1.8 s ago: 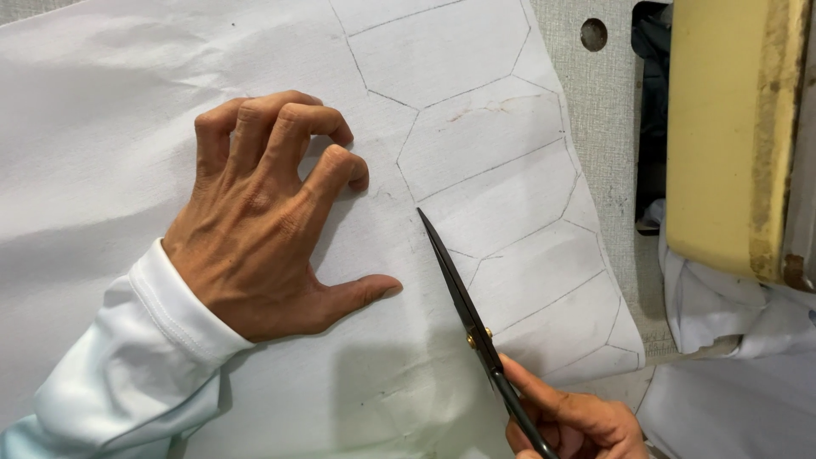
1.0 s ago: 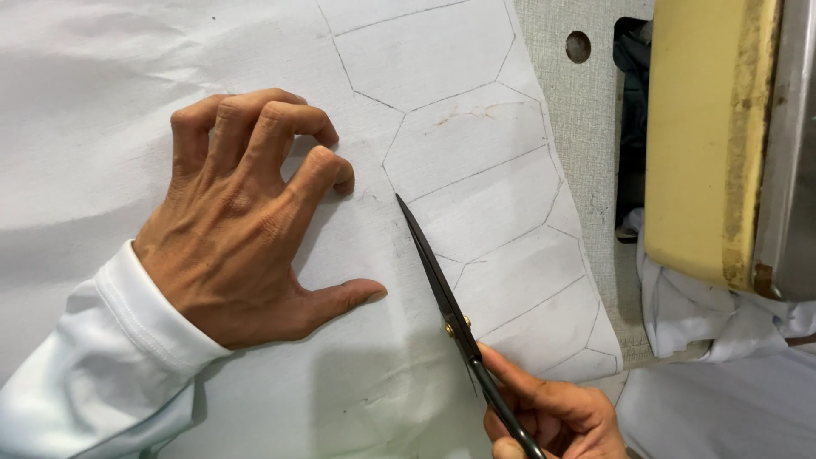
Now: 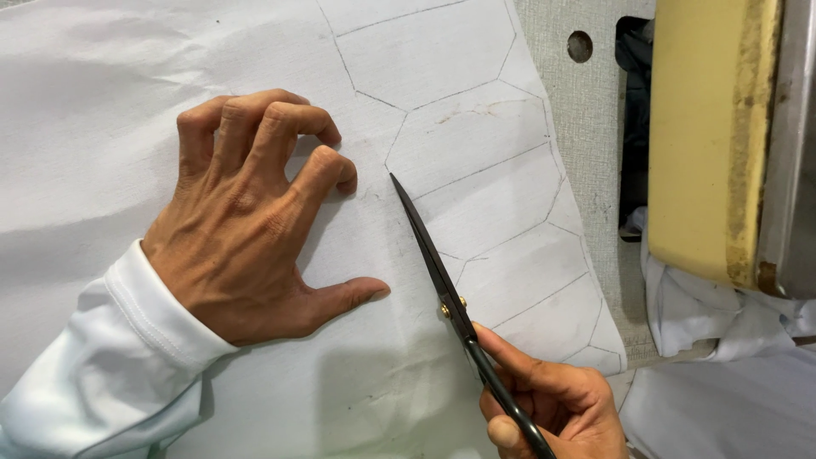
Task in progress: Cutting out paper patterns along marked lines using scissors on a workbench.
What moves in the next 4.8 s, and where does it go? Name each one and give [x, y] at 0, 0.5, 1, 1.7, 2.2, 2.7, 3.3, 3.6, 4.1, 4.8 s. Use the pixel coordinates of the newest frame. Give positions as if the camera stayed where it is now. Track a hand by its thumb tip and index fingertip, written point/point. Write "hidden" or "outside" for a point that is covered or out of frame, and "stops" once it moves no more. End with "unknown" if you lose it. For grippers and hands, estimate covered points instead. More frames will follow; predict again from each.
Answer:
black tailor scissors: [454, 307] [450, 298] [444, 290] [434, 277] [428, 262] [430, 259] [424, 245] [421, 237] [420, 233] [416, 222]
right hand: [480, 423]/[476, 327] [483, 413]/[472, 319] [476, 407]/[465, 312] [464, 391]/[456, 296] [456, 373]/[452, 281] [459, 370]/[452, 277] [452, 358]/[445, 264] [451, 348]/[442, 257] [449, 340]/[440, 252] [441, 328]/[434, 241]

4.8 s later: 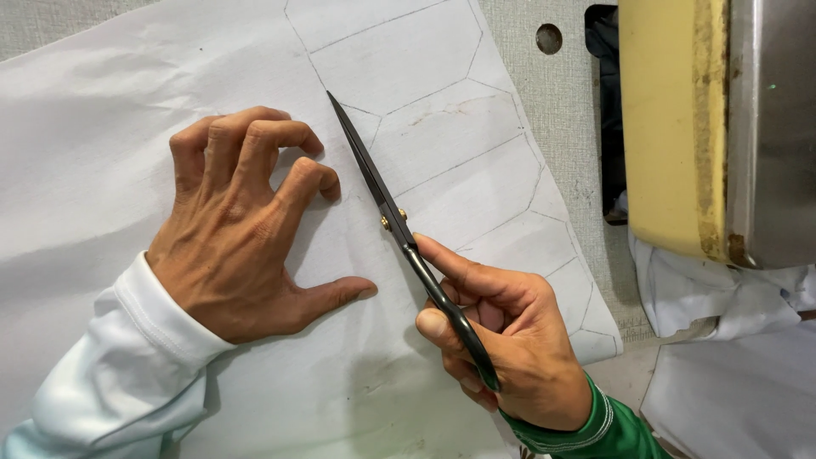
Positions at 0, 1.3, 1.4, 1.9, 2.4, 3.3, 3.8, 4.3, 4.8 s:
black tailor scissors: [394, 219] [383, 196] [382, 194] [378, 182] [372, 170] [369, 156] stops
left hand: [376, 295]/[322, 191] [375, 296]/[324, 191] [375, 294]/[324, 191] [372, 295]/[324, 189] [370, 293]/[324, 190] [374, 295]/[326, 192] [375, 287]/[359, 178] [377, 280]/[377, 190] [378, 277]/[376, 190]
right hand: [422, 319]/[414, 237] [408, 291]/[402, 214] [409, 290]/[403, 213] [402, 280]/[397, 202] [395, 264]/[390, 188] [392, 247]/[383, 177] [400, 243]/[386, 176] stops

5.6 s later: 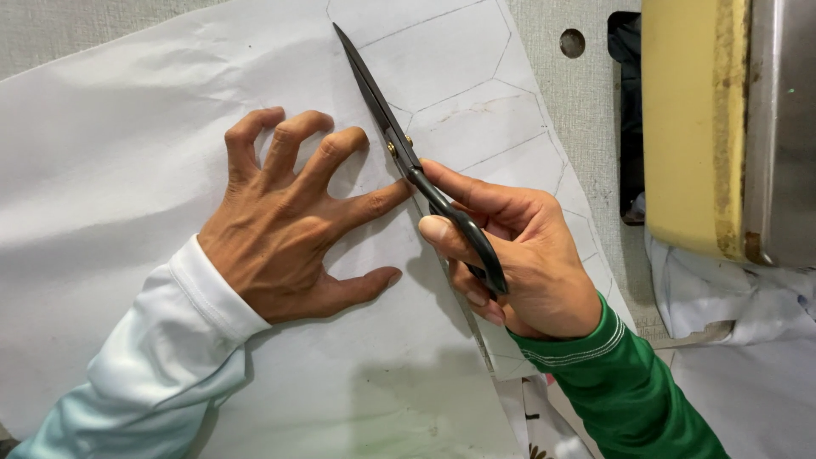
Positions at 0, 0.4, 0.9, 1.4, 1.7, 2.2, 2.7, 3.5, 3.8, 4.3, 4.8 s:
black tailor scissors: [400, 145] [400, 146] [395, 139] [390, 133] [383, 125] [371, 101] [367, 84] [594, 181] [588, 194] [575, 192] [565, 193]
large plain white sheet: [200, 219] [200, 219] [200, 219] [200, 219] [200, 219] [200, 219] [200, 219] [271, 139] [279, 168] [273, 174] [29, 415]
left hand: [397, 270]/[403, 188] [397, 272]/[402, 191] [394, 273]/[404, 190] [394, 272]/[398, 196] [395, 276]/[392, 206] [396, 276]/[393, 201] [393, 302]/[401, 206] [416, 8]/outside [449, 224]/[408, 159] [320, 412]/[293, 351] outside
right hand: [429, 230]/[415, 165] [428, 233]/[415, 165] [422, 221]/[411, 155] [413, 214]/[403, 150] [404, 203]/[396, 138] [389, 172]/[380, 114] [376, 146]/[372, 78] [565, 277]/[610, 207] [560, 285]/[608, 216] [564, 271]/[601, 212] [571, 257]/[584, 212]

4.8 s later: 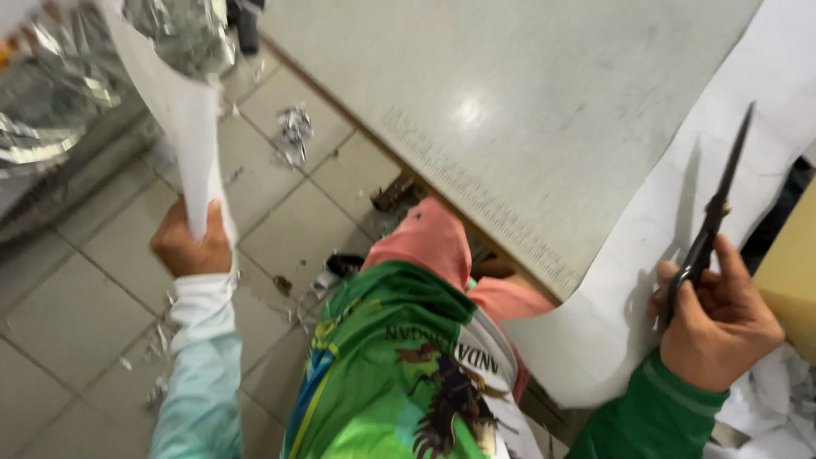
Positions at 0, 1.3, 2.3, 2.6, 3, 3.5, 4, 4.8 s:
black tailor scissors: [717, 210] [713, 206] [745, 257] [716, 276] [717, 270] [717, 271] [716, 277] [589, 387]
white strip with drawn patterns: [689, 204] [689, 204] [577, 161] [505, 61] [535, 36] [484, 101] [446, 85] [501, 231]
left hand: [214, 196]/[202, 211] [444, 207]/[438, 197] [535, 256]/[587, 184] [414, 55]/[496, 60] [491, 47]/[534, 21] [562, 213]/[501, 153] [569, 207]/[606, 163] [606, 279]/[663, 207]
right hand: [677, 266]/[719, 233] [669, 255]/[722, 227] [672, 323]/[766, 286] [654, 336]/[724, 299] [661, 333]/[721, 293] [672, 339]/[723, 300] [667, 341]/[721, 303] outside/[594, 407]

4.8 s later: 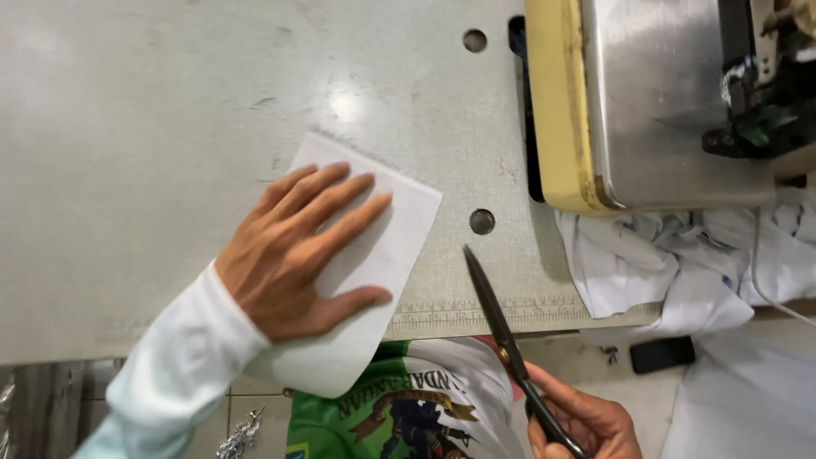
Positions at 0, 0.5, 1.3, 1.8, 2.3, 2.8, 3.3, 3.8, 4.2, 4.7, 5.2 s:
black tailor scissors: [509, 351] [493, 372] [471, 379] [508, 338] [473, 343] [472, 336] stops
white strip with drawn patterns: [338, 274] [347, 272] [347, 269] [348, 270] [350, 267] [349, 264] stops
left hand: [391, 302]/[385, 196] [376, 299]/[370, 232] [370, 301]/[368, 239] [372, 306]/[368, 241] [367, 301]/[368, 240] [357, 297]/[365, 240] [362, 294]/[364, 237] [366, 290]/[365, 237] stops
right hand: [529, 442]/[528, 363] [554, 451]/[514, 384] [563, 436]/[494, 382] [585, 408]/[532, 346] [489, 421]/[490, 349] [484, 421]/[490, 340] [478, 418]/[491, 342] [484, 420]/[489, 345] [486, 426]/[492, 349] [494, 417]/[493, 350] [487, 422]/[491, 351]

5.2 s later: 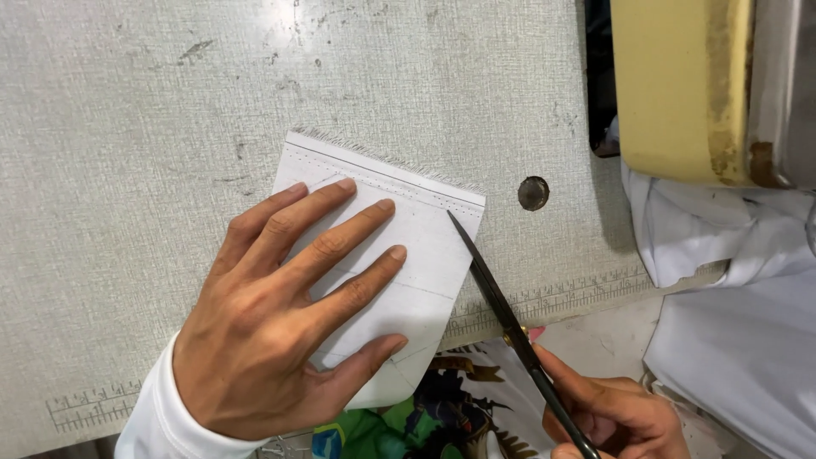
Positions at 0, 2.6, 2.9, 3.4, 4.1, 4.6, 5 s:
black tailor scissors: [516, 335] [550, 244] [547, 261] [541, 334] [544, 366] [568, 364] [539, 337]
white strip with drawn patterns: [363, 275] [98, 22] [118, 21] [149, 316] [225, 341] [242, 322] [245, 316]
left hand: [413, 336]/[400, 259] outside [326, 70]/[419, 8] [344, 304]/[380, 229] [441, 287]/[438, 231] [489, 350]/[440, 229] [493, 337]/[443, 226]
right hand: [558, 443]/[541, 346] [558, 333]/[564, 263] [557, 347]/[562, 270] [603, 427]/[561, 343] [615, 457]/[562, 373] [642, 453]/[583, 373] [582, 437]/[557, 352]

